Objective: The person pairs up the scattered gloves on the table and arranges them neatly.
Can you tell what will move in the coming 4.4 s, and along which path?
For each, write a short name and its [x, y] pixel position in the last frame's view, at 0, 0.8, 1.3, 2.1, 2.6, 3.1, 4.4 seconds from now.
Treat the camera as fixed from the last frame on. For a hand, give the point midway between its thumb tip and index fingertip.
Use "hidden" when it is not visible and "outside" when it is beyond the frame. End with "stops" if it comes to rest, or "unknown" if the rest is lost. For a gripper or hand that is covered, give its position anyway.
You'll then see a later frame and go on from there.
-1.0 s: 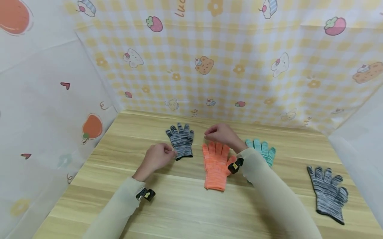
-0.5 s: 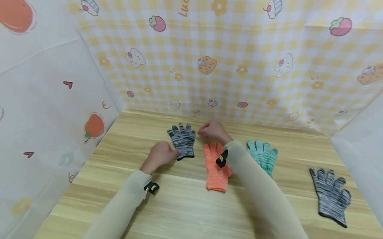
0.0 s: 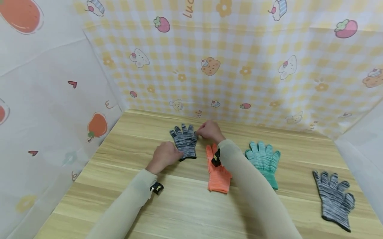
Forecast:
gray and black striped knit glove: [186, 143] [186, 144] [187, 146] [186, 154] [184, 161] stops
left hand: [176, 157] [177, 160] [178, 162] [175, 167] [172, 174] stops
right hand: [196, 136] [192, 133] [192, 135] [193, 142] [193, 148] [194, 148] [194, 144]

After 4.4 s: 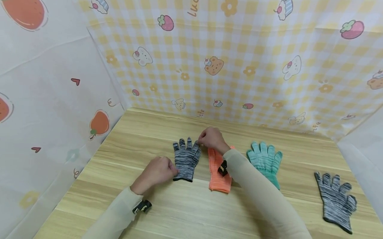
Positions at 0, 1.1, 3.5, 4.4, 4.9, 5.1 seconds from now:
gray and black striped knit glove: [186, 160] [195, 157] stops
gray and black striped knit glove: [336, 200] [336, 200] [330, 195] [320, 192] [312, 188] [307, 186]
left hand: [172, 175] [221, 154] [301, 196] [304, 199] [298, 188] [293, 183]
right hand: [195, 144] [238, 151] [341, 198] [333, 193] [328, 189] [321, 185]

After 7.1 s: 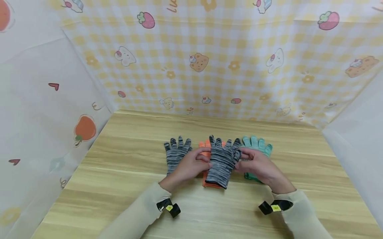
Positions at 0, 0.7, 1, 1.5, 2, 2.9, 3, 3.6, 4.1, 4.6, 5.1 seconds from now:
gray and black striped knit glove: [223, 161] [204, 157] [198, 154] [191, 147] [191, 146] [182, 152] [181, 152] [176, 154] [178, 156] [177, 156] [176, 158]
left hand: [211, 158] [192, 153] [187, 151] [186, 145] [189, 147] [176, 149] [176, 149] [170, 151] [165, 156] stops
right hand: [237, 157] [217, 149] [208, 148] [198, 142] [192, 143] [197, 136] [195, 136] [187, 141] stops

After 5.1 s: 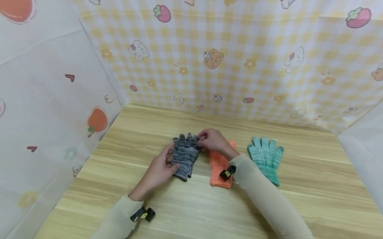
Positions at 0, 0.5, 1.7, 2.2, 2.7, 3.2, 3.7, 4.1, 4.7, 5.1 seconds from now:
gray and black striped knit glove: [185, 155] [184, 155] [188, 142] [189, 136] [188, 144] [185, 144] [187, 150] stops
left hand: [174, 154] [175, 163] [178, 144] [171, 137] [172, 151] [174, 157] [179, 168] [178, 170] stops
right hand: [194, 141] [198, 136] [190, 140] [195, 136] [195, 136] [189, 128] [184, 132] [181, 134] [189, 136] [192, 136]

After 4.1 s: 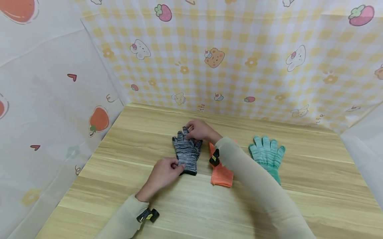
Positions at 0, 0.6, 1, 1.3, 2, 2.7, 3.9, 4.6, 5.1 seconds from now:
right hand: [182, 133] [190, 136] [193, 135] [194, 134] [203, 141] [185, 133] [176, 133] [174, 138] [202, 134]

